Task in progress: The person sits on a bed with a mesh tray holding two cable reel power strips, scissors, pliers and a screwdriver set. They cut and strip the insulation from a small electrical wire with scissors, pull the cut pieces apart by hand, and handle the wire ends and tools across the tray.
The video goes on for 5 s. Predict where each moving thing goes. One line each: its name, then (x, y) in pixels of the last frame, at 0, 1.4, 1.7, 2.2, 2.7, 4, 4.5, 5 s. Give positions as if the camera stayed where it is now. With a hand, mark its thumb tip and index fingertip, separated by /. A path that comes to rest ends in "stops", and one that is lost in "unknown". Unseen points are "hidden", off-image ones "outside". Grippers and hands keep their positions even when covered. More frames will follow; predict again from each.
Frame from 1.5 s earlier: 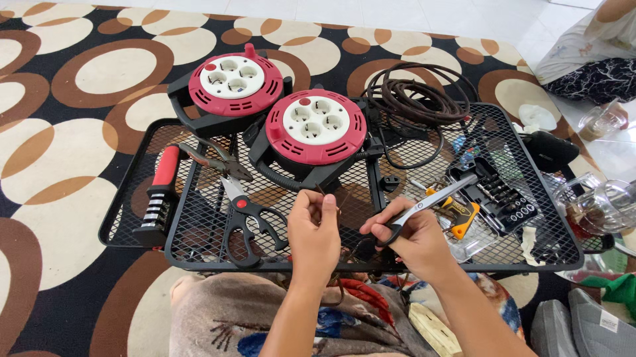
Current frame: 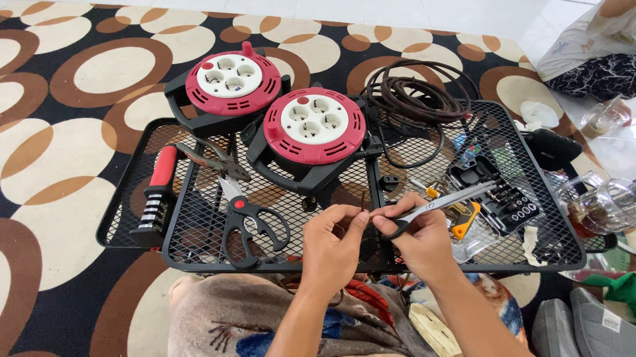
long silver scissors with black handles: (429, 206) (442, 209) (445, 209) (429, 213) (425, 206) (376, 221) (385, 216) (378, 220)
thin brown electrical wire: (365, 212) (366, 220) (368, 215) (366, 225) (362, 221) (329, 201) (331, 192) (347, 191)
left hand: (366, 214)/(365, 217) (360, 209)/(359, 216) (369, 216)/(367, 224) (369, 228)/(364, 233) (362, 220)/(357, 229) (334, 201)/(338, 196) (322, 179)/(331, 182) (345, 196)/(353, 183)
right hand: (379, 223)/(391, 217) (386, 221)/(400, 219) (389, 215)/(402, 213) (375, 229)/(383, 214) (374, 225)/(383, 214) (369, 256)/(362, 235) (375, 251)/(364, 225) (370, 255)/(360, 233)

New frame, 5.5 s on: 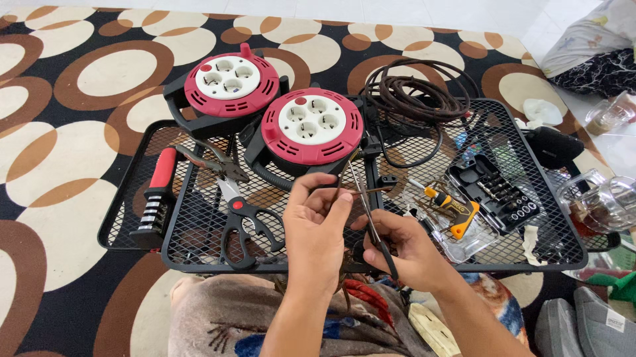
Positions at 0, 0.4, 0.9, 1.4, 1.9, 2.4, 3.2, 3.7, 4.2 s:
long silver scissors with black handles: (370, 218) (369, 216) (371, 214) (373, 214) (375, 214) (412, 210) (444, 184) (416, 215) (413, 226)
thin brown electrical wire: (346, 192) (353, 191) (356, 190) (352, 187) (358, 196) (387, 185) (426, 145) (393, 178) (392, 199)
left hand: (347, 194)/(334, 180) (351, 192)/(345, 185) (355, 192)/(350, 191) (352, 187)/(340, 197) (360, 196)/(351, 200) (397, 186)/(388, 186) (430, 158)/(426, 153) (397, 190)/(394, 188) (395, 209)/(390, 202)
right hand: (363, 255)/(356, 232) (363, 254)/(354, 230) (364, 253)/(355, 232) (370, 253)/(360, 236) (373, 254)/(363, 237) (411, 257)/(394, 232) (442, 226)/(420, 204) (421, 264)/(405, 244) (418, 274)/(398, 251)

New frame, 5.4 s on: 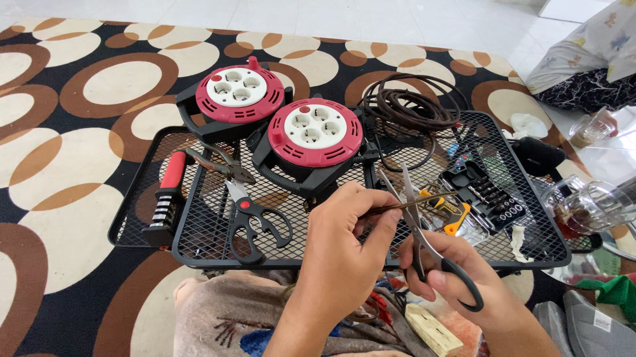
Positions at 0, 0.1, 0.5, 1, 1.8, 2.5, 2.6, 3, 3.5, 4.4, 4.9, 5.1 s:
left hand: (396, 213)/(395, 205) (393, 212)/(394, 204) (396, 210)/(395, 202) (390, 210)/(387, 204) (392, 215)/(391, 207) (395, 215)/(393, 209) (395, 215)/(392, 209) (392, 213)/(388, 212) (389, 215)/(387, 208) (391, 215)/(384, 217) (393, 218)/(390, 207) (403, 218)/(400, 213)
right hand: (433, 275)/(406, 264) (431, 275)/(406, 264) (423, 270)/(398, 253) (420, 278)/(397, 262) (424, 279)/(404, 274) (421, 278)/(403, 269) (422, 277)/(402, 263) (416, 279)/(397, 266) (432, 272)/(400, 271) (421, 281)/(397, 270) (426, 277)/(400, 268) (434, 280)/(403, 270)

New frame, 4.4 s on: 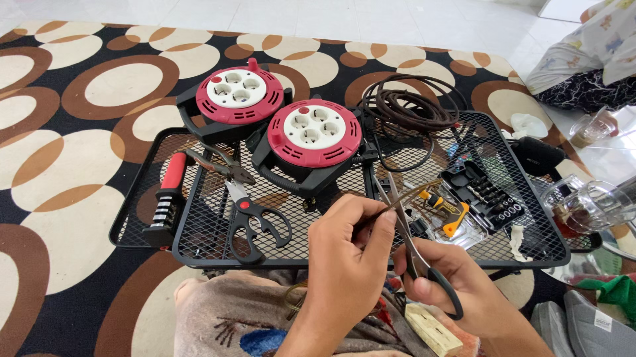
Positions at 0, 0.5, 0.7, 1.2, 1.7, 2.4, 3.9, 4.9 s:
long silver scissors with black handles: (406, 235) (409, 235) (422, 235) (422, 233) (420, 237) (423, 237) (414, 241) (414, 242)
thin brown electrical wire: (388, 208) (393, 210) (403, 210) (401, 205) (396, 203) (399, 207) (390, 215) (393, 220)
left hand: (390, 215)/(384, 217) (392, 218)/(390, 207) (403, 218)/(400, 212) (404, 216)/(402, 220) (400, 214)/(403, 223) (405, 220)/(404, 231) (394, 220)/(390, 216) (396, 227)/(392, 222)

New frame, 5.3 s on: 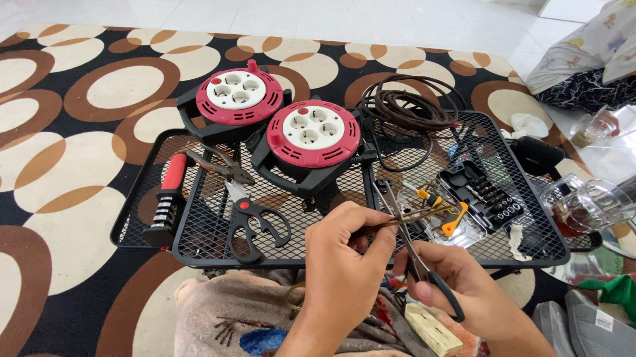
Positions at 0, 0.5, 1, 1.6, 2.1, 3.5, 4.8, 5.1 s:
long silver scissors with black handles: (406, 240) (404, 240) (362, 226) (351, 219) stops
thin brown electrical wire: (390, 223) (380, 218) (341, 198) (359, 205) (392, 222) (415, 248) (409, 254) (412, 253)
left hand: (391, 229)/(389, 221) (385, 221)/(383, 217) (344, 205)/(344, 207) (362, 212)/(361, 214) (394, 231)/(393, 237) (413, 252)/(411, 269) (406, 250)/(402, 260) (409, 262)/(402, 277)
right hand: (413, 285)/(397, 264) (411, 284)/(393, 268) (365, 246)/(383, 244) (387, 219)/(402, 210) (401, 226)/(407, 217) (432, 262)/(441, 265) (427, 260)/(425, 266) (430, 266)/(432, 273)

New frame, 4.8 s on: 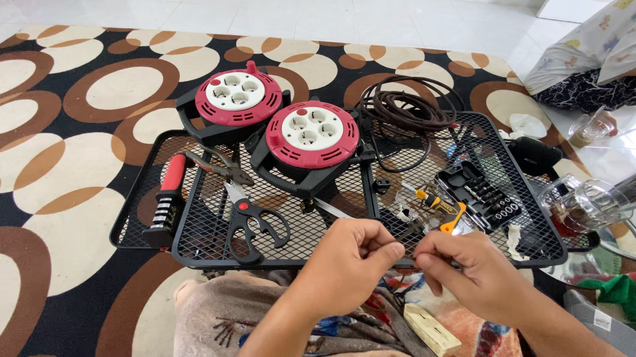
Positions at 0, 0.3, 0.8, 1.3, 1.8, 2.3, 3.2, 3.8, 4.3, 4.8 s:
thin brown electrical wire: (407, 254) (410, 253) (408, 252) (413, 254) (407, 249) (402, 243) (413, 255) (411, 250) (412, 250) (360, 203)
left hand: (404, 250)/(401, 260) (407, 262)/(400, 277) (415, 261)/(405, 275) (417, 265)/(410, 280) (408, 259)/(405, 272) (403, 251)/(400, 263) (408, 263)/(403, 276) (409, 255)/(406, 270) (415, 262)/(414, 275) (366, 221)/(367, 240)
right hand: (425, 260)/(424, 266) (429, 265)/(431, 273) (415, 272)/(419, 270) (424, 276)/(422, 274) (415, 263)/(415, 275) (411, 257)/(412, 272) (432, 271)/(431, 287) (426, 267)/(418, 259) (428, 271)/(421, 268) (466, 260)/(466, 275)

